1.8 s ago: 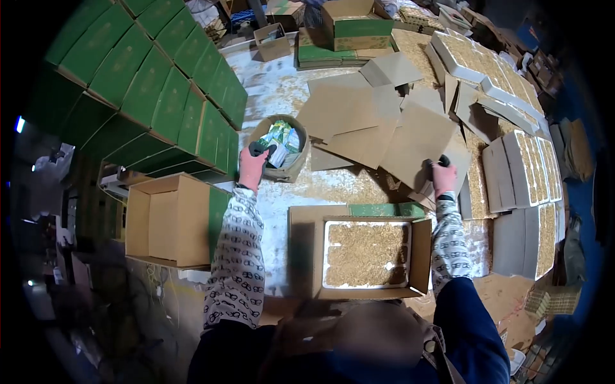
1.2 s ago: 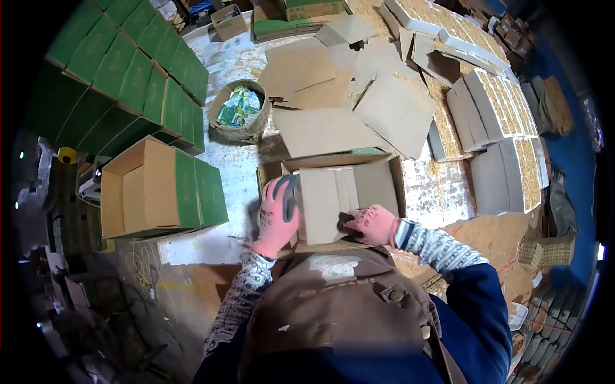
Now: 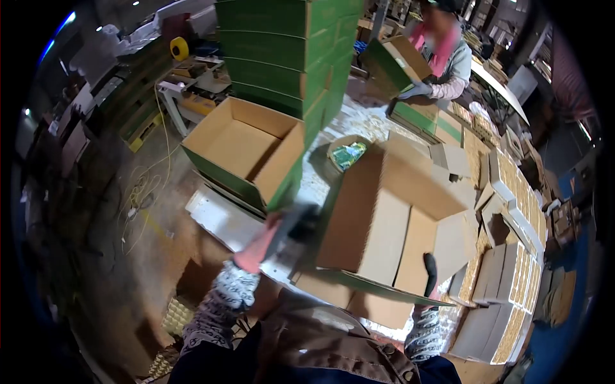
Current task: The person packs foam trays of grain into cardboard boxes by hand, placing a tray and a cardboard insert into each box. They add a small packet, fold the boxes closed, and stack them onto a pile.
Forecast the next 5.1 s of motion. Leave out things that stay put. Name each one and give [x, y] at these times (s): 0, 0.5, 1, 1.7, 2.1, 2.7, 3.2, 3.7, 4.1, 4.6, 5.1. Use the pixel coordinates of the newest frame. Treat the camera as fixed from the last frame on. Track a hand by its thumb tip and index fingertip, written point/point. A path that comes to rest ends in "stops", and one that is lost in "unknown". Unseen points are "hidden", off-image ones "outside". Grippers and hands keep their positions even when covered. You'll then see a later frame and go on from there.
green and brown cardboard box: [389, 226] [243, 134] stops
green and brown cardboard box: [351, 298] [351, 298] [367, 275] [433, 286] [407, 287] [429, 273] [393, 281] [393, 277] [353, 293] [349, 261] [374, 269]
white foam tray of grain: [508, 335] [508, 335] [508, 335] [508, 335] [508, 335] [508, 335] [510, 334] [481, 307] [413, 271] [390, 274] [374, 272]
cardboard insert sheet: [386, 238] [230, 125] stops
left hand: [280, 220]/[290, 212] [183, 157]/[186, 150] [318, 295]/[315, 263] [378, 270]/[375, 255] [359, 265]/[366, 225] [367, 248]/[371, 242] [359, 247]/[357, 235] [363, 242]/[363, 237] [355, 242]/[358, 237] [355, 249]/[358, 239] [345, 221]/[341, 212]
right hand: [427, 258]/[416, 250] [283, 162]/[301, 158] [399, 310]/[401, 321] [436, 299]/[458, 289] [427, 249]/[425, 241] [414, 323]/[425, 309] [506, 356]/[501, 354] [467, 351]/[473, 342] [432, 301]/[446, 283] [411, 305]/[424, 292] [431, 233]/[435, 233]

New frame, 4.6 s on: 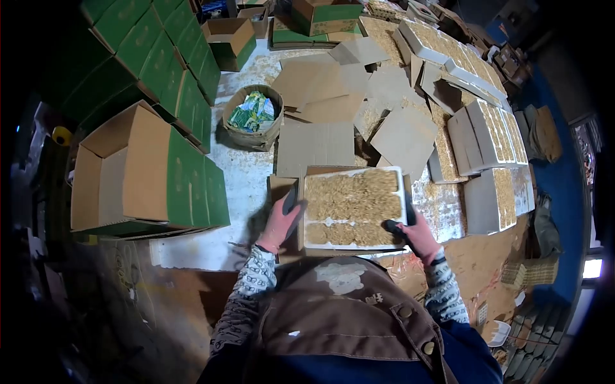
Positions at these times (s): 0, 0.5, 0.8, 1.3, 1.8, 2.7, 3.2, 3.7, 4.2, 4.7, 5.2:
green and brown cardboard box: [304, 219] [334, 210] [334, 210] [334, 210] [333, 219] [333, 213] [247, 63] [115, 141] stops
green and brown cardboard box: hidden hidden hidden hidden hidden hidden [296, 246] [296, 246] [366, 211] [407, 228] [401, 219]
white foam tray of grain: [353, 207] [335, 214] [335, 214] [335, 214] hidden hidden hidden hidden hidden hidden hidden
cardboard insert sheet: [315, 148] [315, 148] [332, 130] [381, 135] [328, 219] [326, 215] [235, 87] [101, 162] hidden hidden hidden
small colorful packet: hidden hidden [250, 116] [333, 197] hidden hidden hidden hidden hidden hidden hidden
left hand: [300, 205]/[298, 191] [270, 186]/[262, 178] [263, 124]/[250, 116] [320, 218]/[322, 199] [280, 227]/[268, 209] [305, 230]/[284, 211] [79, 272]/[71, 254] [106, 246]/[101, 240] [303, 261]/[288, 220] [284, 231]/[280, 210] [337, 227]/[318, 184]
right hand: [395, 225]/[402, 203] [370, 141]/[377, 136] [361, 132]/[367, 108] [417, 170]/[413, 159] [375, 226]/[376, 217] [366, 205]/[373, 199] [356, 128]/[341, 97] [178, 157]/[180, 149] [408, 230]/[406, 231] [433, 201]/[461, 188] [377, 194]/[373, 193]

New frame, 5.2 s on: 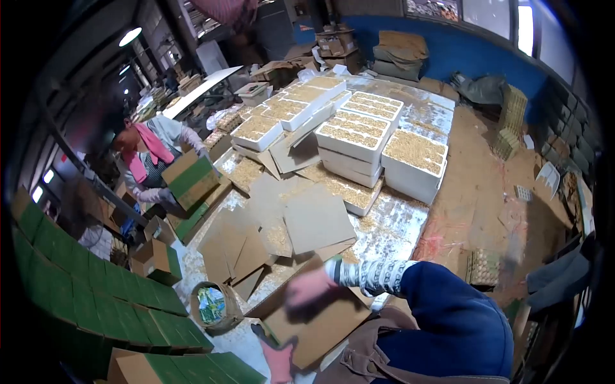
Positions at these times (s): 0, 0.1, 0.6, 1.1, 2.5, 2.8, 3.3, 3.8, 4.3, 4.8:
green and brown cardboard box: [312, 312] [310, 315] [289, 312] [295, 313] [304, 318] [302, 319] [307, 321] [307, 321] [306, 326] [307, 310]
white foam tray of grain: [353, 130] [353, 130] [353, 130] [353, 133] [307, 314] [311, 321] [311, 321] [311, 321] hidden hidden
cardboard insert sheet: [318, 220] [318, 220] [318, 220] [318, 220] [318, 220] [318, 220] [293, 228] [285, 266] [295, 333] [300, 323]
small colorful packet: hidden hidden hidden hidden hidden hidden [204, 308] [250, 310] hidden hidden
left hand: [297, 341]/[266, 327] [292, 340]/[267, 328] [274, 341]/[277, 332] [256, 336]/[250, 335] [276, 340]/[258, 329] [270, 347]/[251, 338] [219, 312]/[211, 309] [260, 335]/[250, 326] [277, 359]/[256, 355] [294, 342]/[290, 336]
right hand: [294, 306]/[296, 304] [281, 259]/[274, 245] [347, 304]/[337, 278] [370, 144]/[384, 143] [329, 290]/[319, 274] [299, 285]/[289, 278] [297, 209]/[289, 201] [299, 258]/[285, 247] [324, 309]/[305, 302] [334, 290]/[326, 284]

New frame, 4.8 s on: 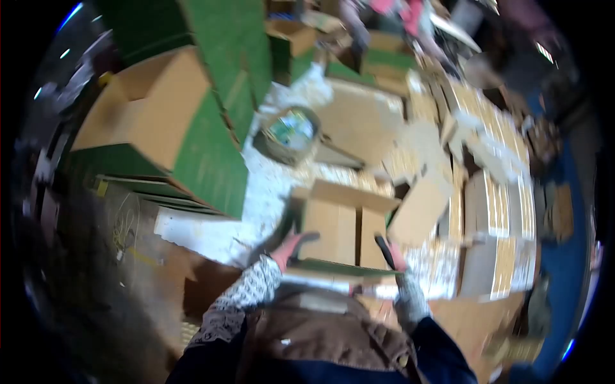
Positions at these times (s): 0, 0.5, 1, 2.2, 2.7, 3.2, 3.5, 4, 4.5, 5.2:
green and brown cardboard box: [346, 230] [259, 44] [134, 95] stops
green and brown cardboard box: hidden [298, 252] [298, 252] [367, 242] [359, 237] [351, 239] [350, 236] [345, 238] [312, 266] [347, 241]
white foam tray of grain: [496, 204] [496, 204] [496, 204] [496, 204] [496, 204] [496, 204] [498, 205] [483, 207] [378, 212] [342, 238]
cardboard insert sheet: [332, 230] [212, 13] hidden hidden hidden hidden hidden hidden hidden hidden
left hand: [314, 237]/[312, 227] [85, 179]/[87, 162] [92, 184]/[92, 177] [323, 262]/[332, 242] [326, 235]/[314, 202] [315, 221]/[317, 205] [317, 216]/[316, 204] [313, 215]/[312, 204] [310, 200]/[318, 198] [308, 228]/[305, 206]
right hand: [380, 248]/[379, 237] [326, 119]/[315, 101] [210, 122]/[205, 114] [370, 255]/[374, 236] [405, 218]/[429, 208] [412, 262]/[423, 251] [486, 227]/[497, 229] [483, 228]/[487, 236] [418, 253]/[423, 233] [397, 226]/[397, 223]

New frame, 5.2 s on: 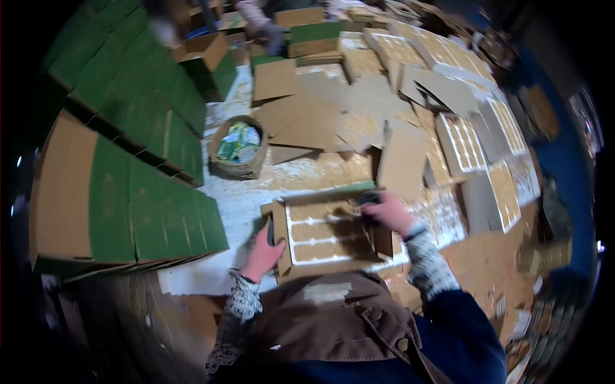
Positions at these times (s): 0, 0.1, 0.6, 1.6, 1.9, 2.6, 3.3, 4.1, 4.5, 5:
green and brown cardboard box: [332, 233] [323, 236] [323, 236] [323, 236] [322, 229] [38, 149] [46, 187] stops
green and brown cardboard box: hidden hidden hidden hidden hidden [254, 333] [329, 230] [340, 243] [332, 235] [340, 238]
cardboard insert sheet: [403, 163] [401, 166] [413, 135] [320, 240] [309, 235] hidden hidden hidden hidden hidden
left hand: [285, 240]/[274, 219] [267, 238]/[256, 227] [236, 151]/[230, 144] [285, 262]/[281, 242] [299, 247]/[289, 237] [56, 290]/[50, 272] [264, 277]/[235, 260] [294, 267]/[295, 246] [307, 259]/[284, 216] [302, 257]/[292, 232]
right hand: [373, 202]/[374, 198] [411, 174]/[420, 163] [428, 148]/[435, 142] [372, 225]/[380, 196] [358, 223]/[361, 211] [76, 121]/[89, 109] [382, 208]/[402, 204] [406, 215]/[426, 196] [338, 228]/[326, 212] [377, 232]/[392, 236]

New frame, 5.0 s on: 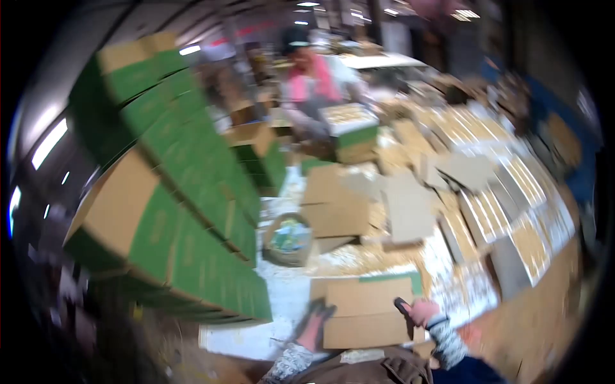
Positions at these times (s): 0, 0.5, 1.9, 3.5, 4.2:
green and brown cardboard box: [368, 312] [370, 309] [362, 305] [370, 293] [371, 300]
white foam tray of grain: [531, 250] [529, 247] [373, 312] [368, 284] hidden
cardboard insert sheet: [336, 219] [336, 219] [336, 219] [365, 229] [368, 301]
left hand: [334, 326]/[327, 306] [327, 301]/[319, 292] [329, 307]/[324, 294] [331, 313]/[317, 291] [348, 310]/[340, 301]
right hand: [400, 305]/[416, 310] [528, 272]/[536, 277] [402, 315]/[410, 292] [400, 257]/[392, 252] [398, 292]/[404, 286]

